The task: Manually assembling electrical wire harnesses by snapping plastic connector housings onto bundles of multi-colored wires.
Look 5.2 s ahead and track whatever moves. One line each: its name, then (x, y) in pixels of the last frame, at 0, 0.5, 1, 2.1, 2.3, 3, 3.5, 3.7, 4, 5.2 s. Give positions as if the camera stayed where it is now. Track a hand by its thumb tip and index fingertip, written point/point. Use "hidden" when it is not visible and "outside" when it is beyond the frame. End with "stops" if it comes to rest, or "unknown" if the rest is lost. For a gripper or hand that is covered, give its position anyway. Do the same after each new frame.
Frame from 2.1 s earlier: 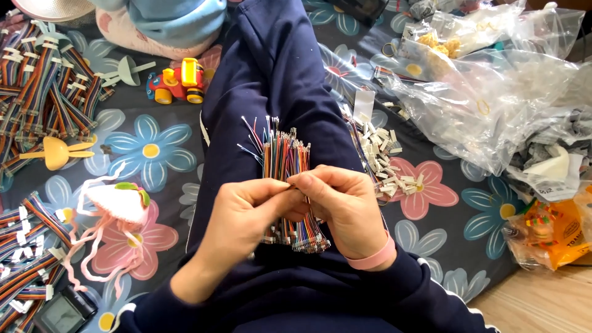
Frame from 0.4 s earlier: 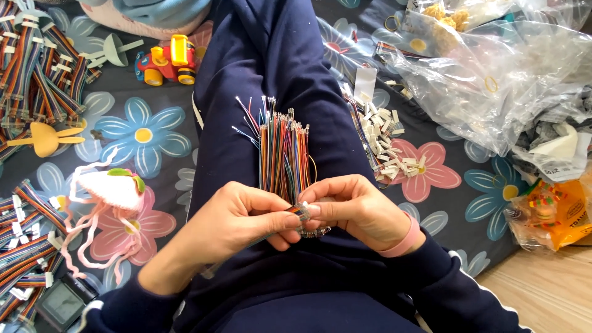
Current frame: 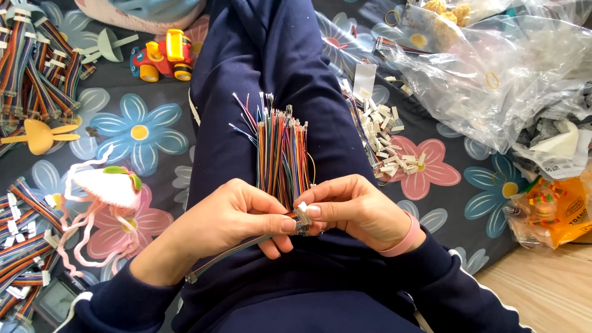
rainbow ribbon cable: (248, 244) (246, 244) (244, 244) (244, 243) (256, 232) (262, 226) (265, 222) (247, 228) (249, 227) (269, 211)
left hand: (290, 226)/(295, 235) (288, 226)/(291, 237) (289, 226)/(290, 238) (283, 225)/(286, 236) (282, 226)/(285, 238) (286, 224)/(284, 236) (286, 217)/(285, 236) (287, 202)/(291, 223) (285, 193)/(280, 214) (285, 212)/(283, 228)
right hand: (314, 210)/(302, 207) (312, 211)/(300, 206) (312, 211)/(300, 206) (299, 215)/(297, 206) (297, 220)/(296, 209) (301, 217)/(295, 212) (305, 213)/(299, 208) (307, 212)/(301, 206) (311, 207)/(304, 198) (304, 209)/(301, 200)

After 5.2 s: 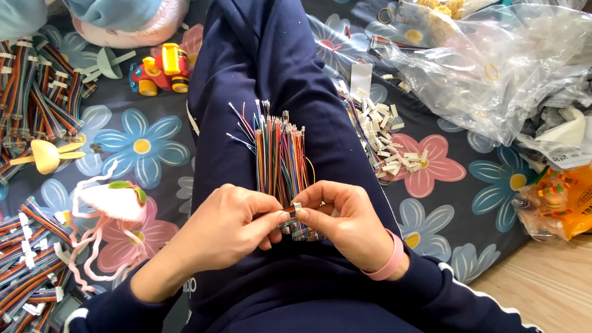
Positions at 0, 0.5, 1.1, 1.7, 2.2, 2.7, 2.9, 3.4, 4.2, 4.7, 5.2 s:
rainbow ribbon cable: (264, 222) (269, 217) (261, 220) (267, 220) (273, 256) (285, 259) stops
rainbow ribbon cable: hidden hidden hidden hidden hidden (299, 172) (309, 184) (300, 181) (300, 181) (300, 181) (295, 171)
bundle of multicolored wires: (281, 169) (281, 169) (281, 169) (281, 169) (281, 169) (281, 169) (281, 169) (281, 169) (270, 151) (263, 143) (263, 143)
white plastic connector housing: (297, 207) (299, 201) (292, 205) (298, 212) (323, 249) (336, 258) stops
white plastic connector housing: hidden hidden hidden hidden (316, 197) (316, 197) (316, 197) (316, 197) (312, 179) (310, 170) (326, 168)
left hand: (280, 222)/(280, 237) (282, 222)/(279, 237) (278, 224)/(276, 235) (278, 220)/(272, 222) (302, 254)/(302, 257) (304, 239)/(311, 204) (314, 242)/(309, 203) (294, 205)/(299, 204) (282, 171)/(262, 122) (310, 220)/(272, 229) (300, 218)/(294, 230)
right hand: (301, 217)/(297, 208) (306, 208)/(296, 204) (298, 212)/(291, 208) (304, 218)/(296, 216) (327, 215)/(323, 222) (316, 221)/(325, 232) (333, 206)/(339, 222) (328, 199)/(332, 219) (307, 152)/(305, 166) (318, 179)/(310, 160) (335, 172)/(338, 164)

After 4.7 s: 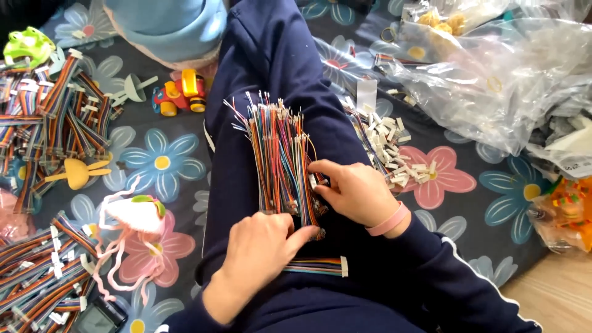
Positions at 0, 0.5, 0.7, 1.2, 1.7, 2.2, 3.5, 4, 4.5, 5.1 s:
rainbow ribbon cable: (304, 185) (299, 182) (318, 174) (292, 154) (291, 165) (274, 160) (278, 255) (278, 253) (280, 254) (281, 256)
white plastic connector housing: (314, 181) (328, 180) (360, 182) (348, 205) (335, 229) hidden hidden hidden hidden hidden
left hand: (314, 229)/(278, 239) (304, 227)/(298, 239) (300, 219)/(304, 227) (290, 194)/(292, 216) (295, 198)/(293, 206) (303, 204)/(317, 196) (300, 215)/(313, 213) (301, 218)/(312, 219) (302, 220)/(315, 223) (306, 221)/(318, 216)
right hand: (321, 190)/(314, 172) (337, 183)/(340, 176) (372, 177)/(363, 173) (313, 201)/(309, 214) (316, 210)/(304, 227) (303, 224)/(302, 233) (309, 194)/(295, 198) (311, 194)/(305, 205) (313, 194)/(307, 203) (306, 202)/(293, 205)

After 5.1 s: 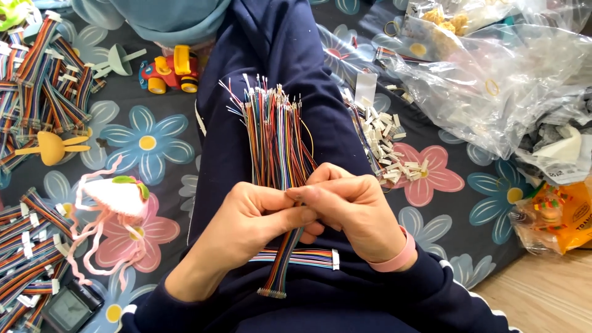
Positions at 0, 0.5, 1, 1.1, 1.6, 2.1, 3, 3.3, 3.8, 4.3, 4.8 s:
rainbow ribbon cable: (285, 248) (287, 225) (269, 247) (269, 250) (267, 244) (258, 253) (257, 251) (264, 245) (272, 237) (268, 235) (265, 224)
white plastic connector housing: hidden (350, 185) (314, 199) (311, 199) (310, 216) (315, 219) (311, 215) (310, 217) (308, 221) (304, 222) (306, 214)
white plastic connector housing: hidden (351, 196) (335, 225) (342, 227) (334, 215) (335, 213) (336, 212) (338, 212) (342, 218) (335, 223) (334, 217)
left hand: (309, 213)/(321, 208) (299, 195)/(310, 191) (302, 231)/(310, 238) (301, 231)/(310, 237) (298, 231)/(309, 236) (301, 242)/(301, 253) (296, 237)/(296, 249) (297, 236)/(294, 249) (288, 236)/(293, 249) (286, 232)/(287, 255) (287, 229)/(280, 234)
right hand: (310, 194)/(297, 196) (343, 170)/(321, 160) (321, 206)/(304, 179) (321, 203)/(306, 185) (315, 230)/(308, 221) (326, 226)/(315, 220) (318, 224)/(309, 216) (314, 224)/(308, 218) (302, 234)/(300, 222) (295, 229)/(296, 220) (308, 221)/(302, 210)

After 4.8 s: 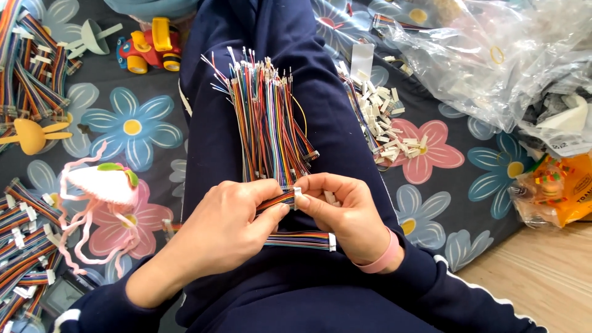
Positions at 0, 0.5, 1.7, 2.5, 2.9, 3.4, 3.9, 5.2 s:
rainbow ribbon cable: (254, 206) (302, 238) (285, 238) stops
rainbow ribbon cable: (278, 134) (278, 134) (296, 114) (285, 115) (268, 125) (255, 184) (268, 214) (267, 214)
white plastic connector housing: (298, 195) (343, 244) stops
left hand: (280, 211)/(273, 217) (302, 227)/(301, 218) (269, 153)/(294, 146) (306, 177)/(323, 162) (291, 153)/(308, 142) (268, 127)/(287, 118) (295, 168)/(308, 169) (293, 162)/(302, 175)
right hand: (302, 202)/(296, 191) (343, 196)/(335, 201) (330, 189)/(322, 201) (306, 188)/(310, 199) (306, 198)/(305, 206) (316, 160)/(293, 162) (295, 139)/(279, 150) (292, 141)/(283, 150)

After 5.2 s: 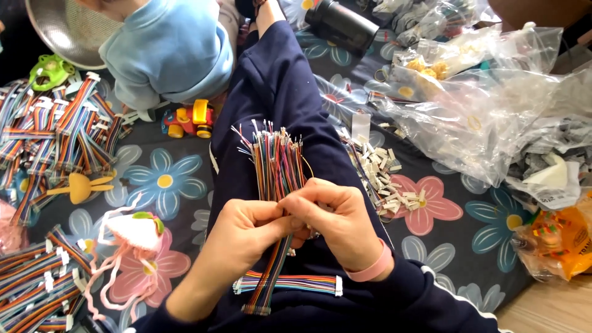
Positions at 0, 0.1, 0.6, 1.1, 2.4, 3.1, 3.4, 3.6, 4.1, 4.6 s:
rainbow ribbon cable: (274, 262) (266, 262) (264, 250) (263, 254) (254, 273) stops
white plastic connector housing: hidden hidden (330, 222) (318, 206) (307, 236) (301, 232) (299, 235) stops
left hand: (295, 219)/(302, 230) (295, 219)/(302, 231) (289, 217)/(300, 222) (289, 220)/(301, 221) (294, 259)/(294, 269) (289, 255)/(290, 264) (288, 256)/(287, 266) (287, 259)/(288, 267) (289, 259)/(287, 268) (290, 251)/(295, 260)
right hand: (294, 202)/(287, 209) (301, 196)/(291, 205) (311, 193)/(288, 195) (321, 203)/(298, 178) (319, 241)/(307, 235) (312, 239)/(299, 234) (310, 241)/(300, 238) (306, 244)/(298, 235) (301, 246)/(298, 241) (294, 243)/(293, 236)

